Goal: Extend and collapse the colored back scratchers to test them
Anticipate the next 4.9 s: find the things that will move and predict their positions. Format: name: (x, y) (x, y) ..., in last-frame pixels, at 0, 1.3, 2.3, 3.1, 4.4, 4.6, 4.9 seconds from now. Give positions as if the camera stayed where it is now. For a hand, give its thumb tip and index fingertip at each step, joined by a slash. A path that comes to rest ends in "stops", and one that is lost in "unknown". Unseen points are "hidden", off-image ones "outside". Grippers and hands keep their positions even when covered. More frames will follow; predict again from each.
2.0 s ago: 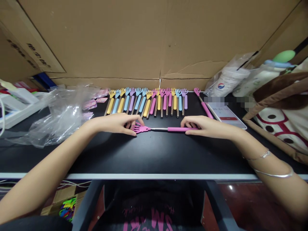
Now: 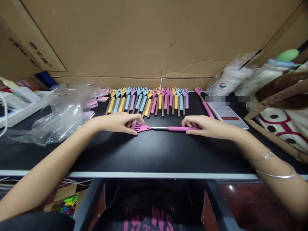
pink telescopic back scratcher: (167, 129) (167, 128) (167, 127) (167, 115) (171, 126) stops
left hand: (137, 134)/(142, 126) (137, 133)/(142, 126) (139, 131)/(143, 122) (142, 122)/(143, 113) (152, 123)/(149, 125) (156, 131)/(152, 128) (159, 129)/(155, 128)
right hand: (186, 132)/(185, 129) (186, 132)/(185, 128) (185, 131)/(185, 128) (185, 119)/(183, 117) (179, 128)/(177, 126) (179, 128)/(178, 126) (173, 129)/(173, 127)

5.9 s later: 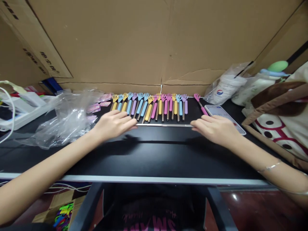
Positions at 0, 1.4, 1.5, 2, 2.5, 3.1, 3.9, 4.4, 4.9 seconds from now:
pink telescopic back scratcher: (167, 126) (165, 113) (165, 113) (167, 115) (168, 126) (172, 126) (173, 116) (168, 112) (169, 112)
left hand: (137, 125)/(128, 124) (85, 109)/(81, 108) (85, 108)/(80, 109) (95, 110)/(86, 112) (147, 126)/(139, 127) (157, 127)/(149, 127) (134, 116)/(125, 116) (88, 110)/(78, 111) (93, 110)/(85, 112)
right hand: (192, 127)/(196, 126) (242, 120)/(248, 117) (242, 119)/(248, 118) (235, 117)/(243, 119) (185, 124)/(191, 125) (178, 126)/(182, 126) (199, 120)/(206, 121) (235, 116)/(243, 119) (235, 122)/(247, 119)

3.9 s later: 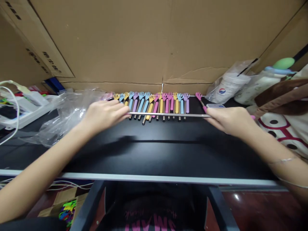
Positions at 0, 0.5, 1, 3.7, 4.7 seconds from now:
pink telescopic back scratcher: (174, 115) (170, 110) (170, 111) (172, 127) (168, 109)
left hand: (136, 115)/(126, 115) (90, 109)/(81, 110) (95, 109)/(87, 111) (156, 127)/(148, 126) (89, 106)/(82, 110)
right hand: (201, 119)/(208, 120) (238, 115)/(246, 118) (238, 121)/(250, 118) (204, 203)/(189, 196) (237, 113)/(237, 113)

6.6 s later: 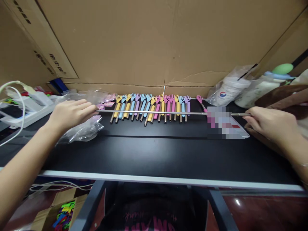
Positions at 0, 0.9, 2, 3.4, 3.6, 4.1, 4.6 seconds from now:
pink telescopic back scratcher: (173, 113) (173, 115) (174, 114) (178, 129) (179, 126) (174, 115) (175, 116)
left hand: (96, 110)/(90, 114) (104, 113)/(98, 113) (100, 111)/(90, 111) (166, 130)/(154, 130) (162, 126)/(150, 125) (95, 111)/(86, 111) (96, 113)/(89, 112)
right hand: (244, 119)/(248, 117) (233, 115)/(245, 120) (236, 119)/(243, 121) (177, 130)/(180, 131) (182, 125)/(187, 127) (249, 124)/(252, 121) (246, 121)/(250, 120)

